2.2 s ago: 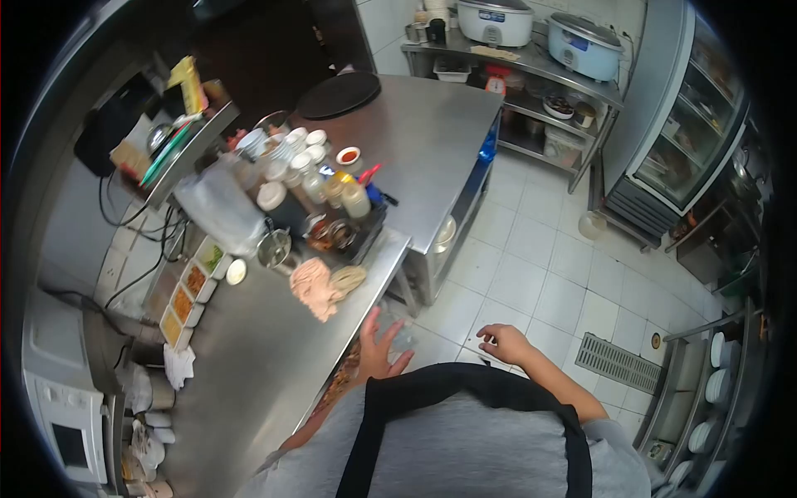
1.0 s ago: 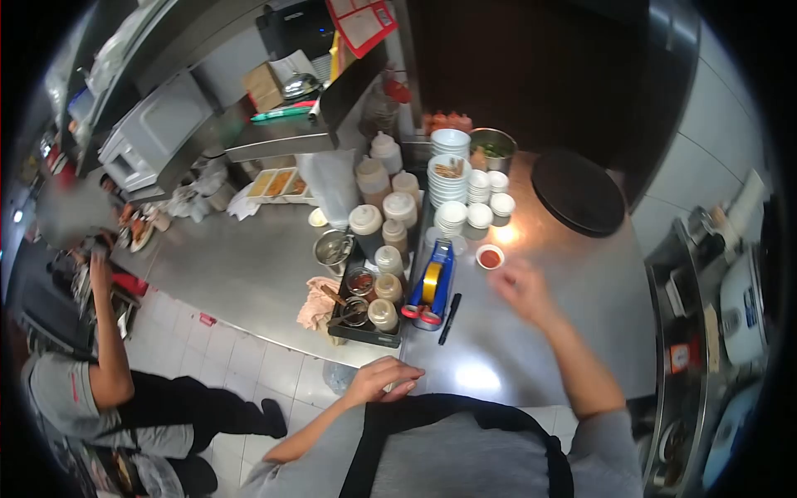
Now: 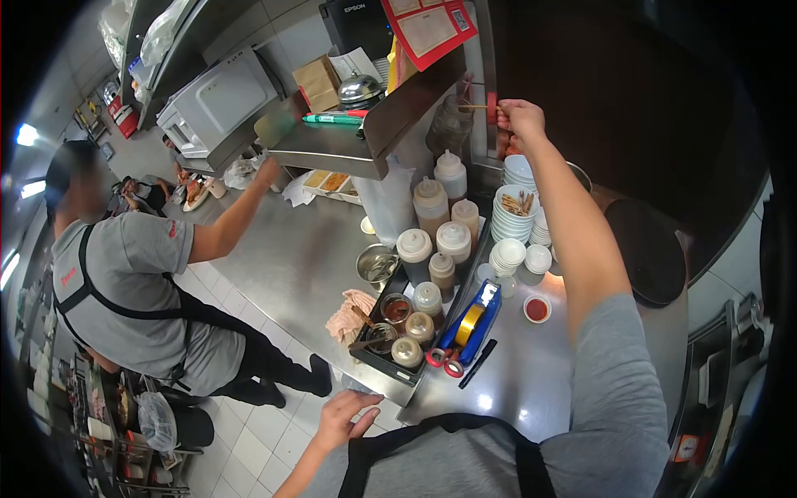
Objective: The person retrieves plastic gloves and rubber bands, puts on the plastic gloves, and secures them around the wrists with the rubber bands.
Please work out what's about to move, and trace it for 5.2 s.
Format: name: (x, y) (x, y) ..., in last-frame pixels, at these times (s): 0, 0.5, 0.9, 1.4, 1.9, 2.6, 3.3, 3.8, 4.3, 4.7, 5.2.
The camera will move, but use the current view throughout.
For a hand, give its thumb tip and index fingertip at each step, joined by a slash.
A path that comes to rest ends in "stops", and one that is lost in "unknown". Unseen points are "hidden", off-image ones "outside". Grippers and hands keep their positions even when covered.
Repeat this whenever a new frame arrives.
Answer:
red jar lid with wooden stick: (492, 108) (542, 103) (549, 177) (461, 100) (480, 107) (513, 102) (529, 107) (530, 113) (527, 122) (532, 132) (495, 83)
yellow rubber bands: hidden (482, 99) (466, 215) (404, 259) (378, 235) hidden hidden hidden hidden hidden (404, 190)
left hand: (377, 410)/(378, 399) (422, 333)/(425, 300) (474, 213)/(457, 177) (395, 247)/(390, 218) (376, 222)/(382, 209) (442, 155)/(445, 147) (473, 110)/(462, 109) (485, 117)/(481, 120) (483, 119)/(478, 123) (464, 115)/(459, 114) (409, 188)/(400, 171)
right hand: (502, 102)/(498, 103) (554, 99)/(547, 98) (559, 155)/(550, 156) (465, 92)/(463, 88) (489, 99)/(485, 101) (521, 96)/(515, 96) (538, 103)/(531, 102) (537, 109)/(530, 109) (535, 118)/(528, 117) (540, 129)/(534, 127) (503, 75)/(501, 77)

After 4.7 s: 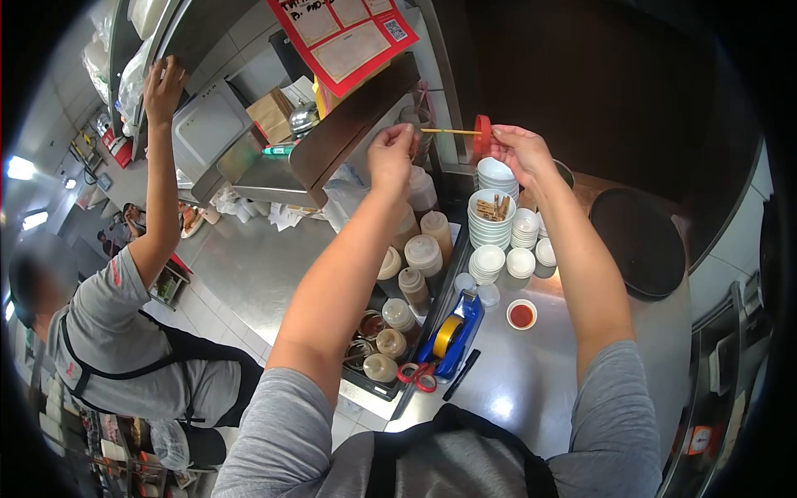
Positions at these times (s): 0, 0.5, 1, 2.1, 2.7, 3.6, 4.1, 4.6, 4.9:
red jar lid with wooden stick: (482, 134) (446, 88) (411, 111) hidden hidden hidden hidden hidden hidden
yellow rubber bands: hidden (360, 211) (254, 351) (478, 416) (477, 423) stops
white round tub: hidden hidden hidden hidden (462, 451) (516, 480) (522, 471) stops
left hand: (411, 127)/(409, 126) (355, 211)/(349, 194) (250, 351)/(243, 336) (460, 440)/(470, 440) outside outside/(469, 488) (524, 487)/(525, 454) stops
right hand: (496, 129)/(490, 128) (454, 77)/(452, 80) (411, 103)/(410, 97) (598, 455)/(600, 447) (455, 476)/(462, 462) outside/(508, 493) (532, 466)/(531, 461) (548, 480)/(555, 477) (530, 471)/(536, 470)

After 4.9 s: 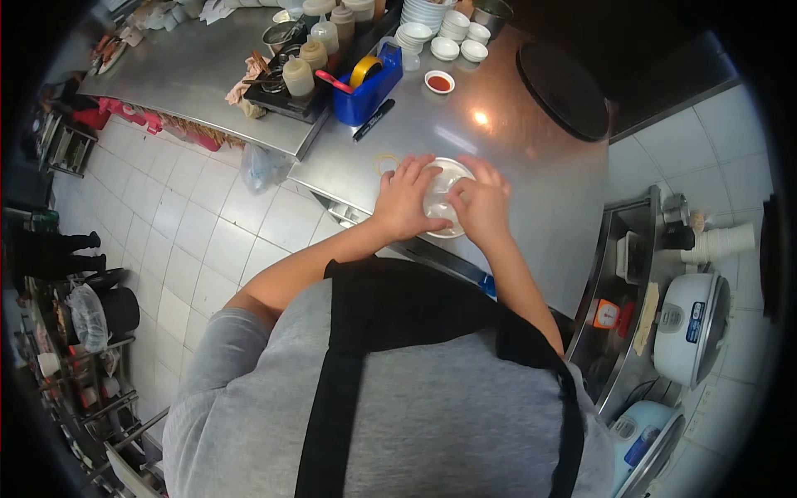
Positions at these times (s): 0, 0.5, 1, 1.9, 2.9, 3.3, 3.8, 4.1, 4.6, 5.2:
white round tub: (443, 197) (446, 197) (446, 198) (454, 204) (459, 192) (470, 196) (472, 198) (473, 197) (472, 194) (471, 186)
clear plastic glove: hidden hidden hidden (451, 194) (298, 166) (369, 226) (408, 236) (408, 228) (402, 222) (402, 205)
clear plastic glove: hidden hidden hidden hidden hidden hidden (471, 188) (459, 192) (448, 184) (452, 167)
left hand: (444, 223)/(439, 168) (445, 224)/(438, 171) (444, 225)/(435, 174) (478, 168)/(472, 165) (432, 82)/(428, 80) (463, 201)/(459, 187) (473, 194)/(468, 187) (465, 164)/(457, 160) (451, 152)/(447, 156) (436, 61)/(439, 80)
right hand: (451, 196)/(458, 194) (480, 173)/(484, 169) (482, 173)/(488, 161) (455, 213)/(464, 213) (475, 193)/(476, 188) (479, 194)/(483, 189) (491, 185)/(493, 176) (459, 221)/(470, 194) (454, 234)/(465, 190) (462, 232)/(467, 201)

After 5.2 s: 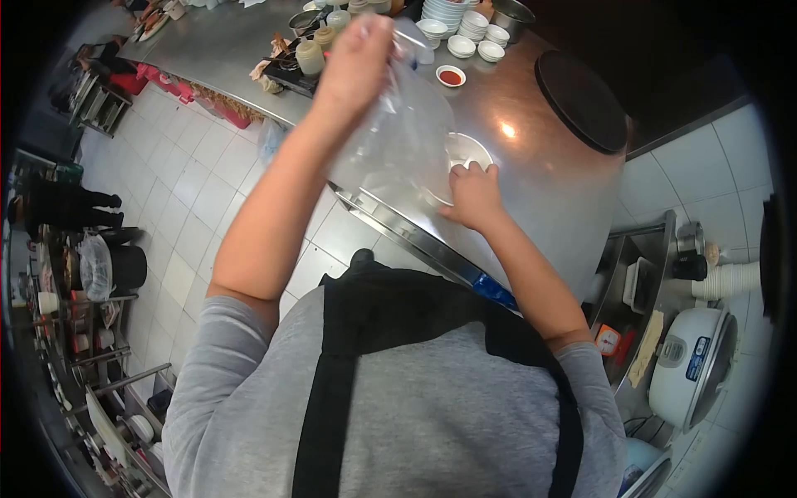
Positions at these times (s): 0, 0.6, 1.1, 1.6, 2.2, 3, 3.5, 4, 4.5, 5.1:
white round tub: (460, 168) (457, 168) (457, 168) (457, 168) (457, 168) (457, 168) (457, 168) (462, 165) (462, 165) (455, 152)
clear plastic glove: (361, 156) (340, 197) (318, 236) (254, 233) (283, 234) (335, 189) (347, 202) (349, 217) (349, 178) (292, 229)
clear plastic glove: (413, 124) (392, 154) (407, 150) (347, 154) (383, 178) (445, 181) (465, 176) hidden hidden hidden
left hand: (396, 27)/(402, 45) (367, 85)/(364, 96) (382, 166)/(378, 157) (353, 161)/(356, 159) (314, 143)/(317, 134) (405, 191)/(437, 169) (408, 188)/(444, 167) (406, 193)/(440, 171) (406, 177)/(439, 155) (289, 220)/(306, 195)
right hand: (445, 212)/(454, 183) (406, 143)/(411, 143) (432, 127)/(444, 139) (358, 181)/(363, 155) (467, 163)/(459, 154) (461, 183)/(465, 171) (499, 159)/(499, 152) (425, 195)/(448, 182) (430, 209)/(452, 168) (436, 184)/(440, 160)

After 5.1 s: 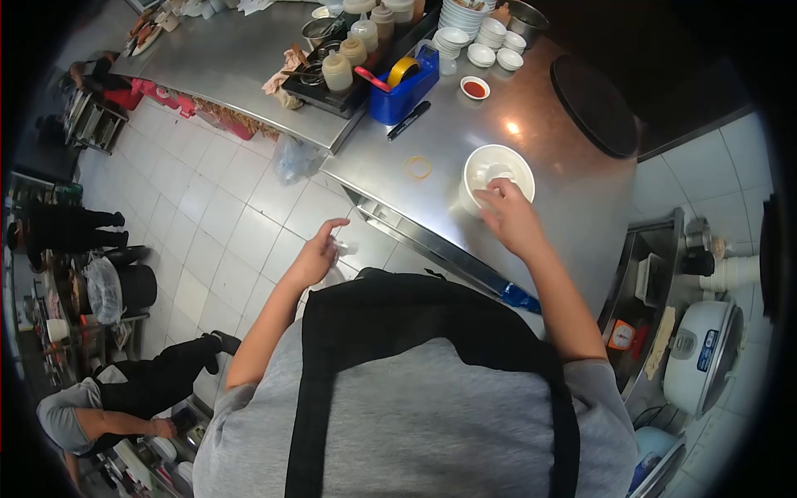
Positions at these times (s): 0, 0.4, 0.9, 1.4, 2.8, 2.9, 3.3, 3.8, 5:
white round tub: (498, 178) (497, 160) (492, 161) (384, 222) hidden hidden (381, 244) (381, 244) hidden
clear plastic glove: (334, 259) (334, 255) (296, 253) (262, 274) (280, 254) (277, 257) (268, 269) (274, 282) (299, 303)
clear plastic glove: hidden hidden hidden hidden (362, 216) (365, 218) (350, 237) (360, 249) (354, 245)
left hand: (330, 250)/(347, 223) (329, 236)/(342, 211) (299, 220)/(301, 191) (265, 239)/(261, 238) (341, 184)/(340, 184) (344, 192)/(342, 193) (356, 218)/(339, 213) (367, 231)/(349, 228) (248, 207)/(261, 177)
right hand: (483, 212)/(485, 187) (488, 178)/(496, 168) (478, 186)/(483, 161) (382, 241)/(375, 225) (389, 179)/(388, 191) (390, 179)/(391, 186) (359, 217)/(355, 213) (365, 213)/(363, 213) (383, 194)/(387, 195)

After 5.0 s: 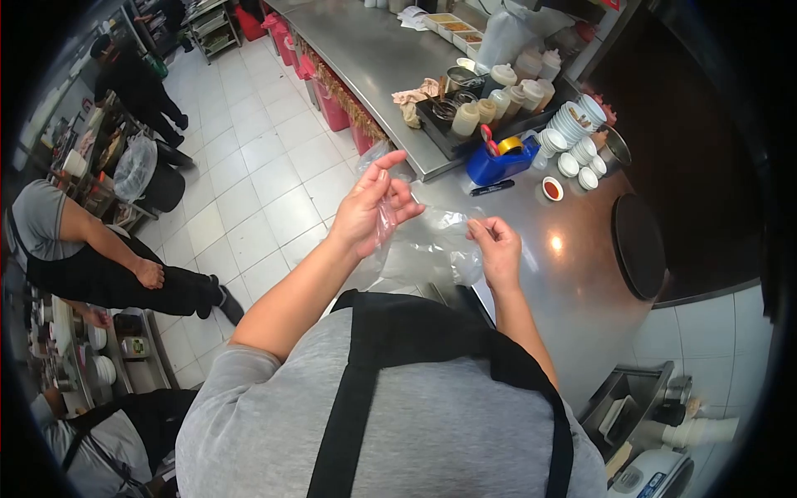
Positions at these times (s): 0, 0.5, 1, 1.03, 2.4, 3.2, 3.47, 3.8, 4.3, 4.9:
clear plastic glove: (371, 264) (330, 245) (334, 223) (334, 222) (362, 202) (362, 242) (368, 247) (373, 254) (392, 237) (417, 215)
clear plastic glove: (436, 247) (420, 258) (423, 250) (425, 249) (450, 227) (465, 206) (468, 223) (467, 209) (474, 212) (527, 204)
left hand: (387, 167)/(403, 154) (390, 172)/(403, 130) (407, 190)/(422, 145) (408, 191)/(425, 149) (447, 202)/(445, 207) (473, 243)/(468, 238) (475, 248)/(465, 236) (486, 266)/(481, 260) (479, 246)/(487, 238) (520, 227)/(529, 224)
right hand: (470, 224)/(471, 227) (458, 237)/(461, 243) (459, 240)/(467, 245) (459, 239)/(466, 244) (485, 227)/(487, 230) (499, 218)/(476, 212) (508, 223)/(479, 212) (510, 218)/(495, 201) (507, 216)/(497, 205) (537, 221)/(542, 208)

